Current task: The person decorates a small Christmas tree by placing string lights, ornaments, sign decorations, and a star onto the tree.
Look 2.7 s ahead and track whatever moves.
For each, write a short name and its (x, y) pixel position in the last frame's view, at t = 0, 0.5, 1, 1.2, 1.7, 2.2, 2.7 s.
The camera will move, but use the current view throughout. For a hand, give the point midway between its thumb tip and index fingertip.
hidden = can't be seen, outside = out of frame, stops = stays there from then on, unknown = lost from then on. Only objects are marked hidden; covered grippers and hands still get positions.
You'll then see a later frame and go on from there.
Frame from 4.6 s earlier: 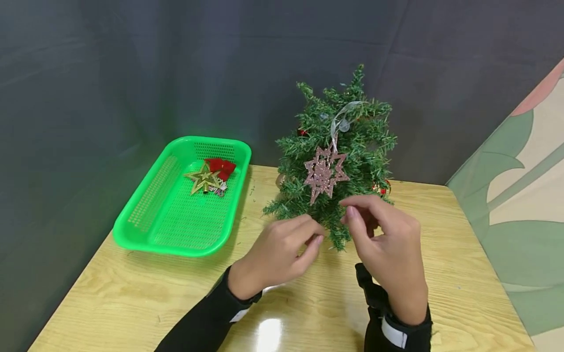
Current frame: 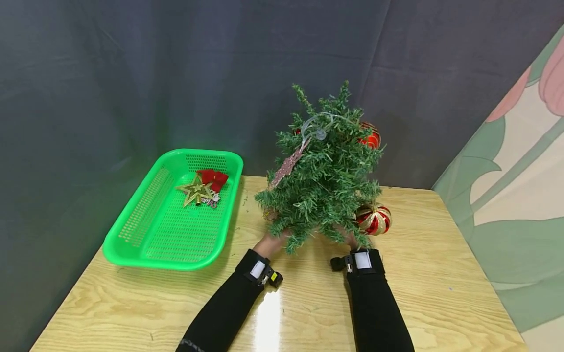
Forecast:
red velvet bow: (212, 179) (212, 179) (212, 179) (212, 179) (212, 179) (212, 179) (201, 179)

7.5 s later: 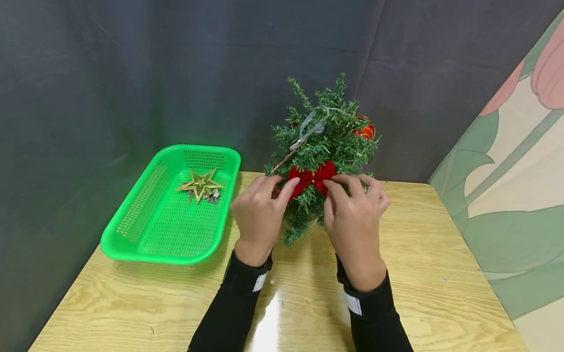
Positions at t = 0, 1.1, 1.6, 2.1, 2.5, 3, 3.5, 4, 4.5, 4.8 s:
Merry Christmas sign: (209, 197) (209, 197) (209, 197) (204, 194) (201, 193) (197, 191) (198, 198) (191, 186) (210, 186) (227, 190)
left hand: (295, 182) (202, 152) (184, 182) (185, 190) (186, 187) (202, 184) (194, 193) (183, 184) (197, 183) (197, 186)
right hand: (334, 187) (240, 207) (213, 202) (212, 211) (209, 208) (207, 201) (208, 199) (205, 188) (226, 184) (233, 183)

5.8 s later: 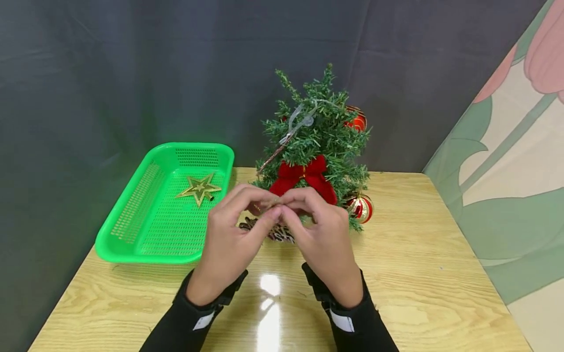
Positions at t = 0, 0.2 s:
Merry Christmas sign: (271, 231) (288, 231)
right hand: (285, 206) (298, 206)

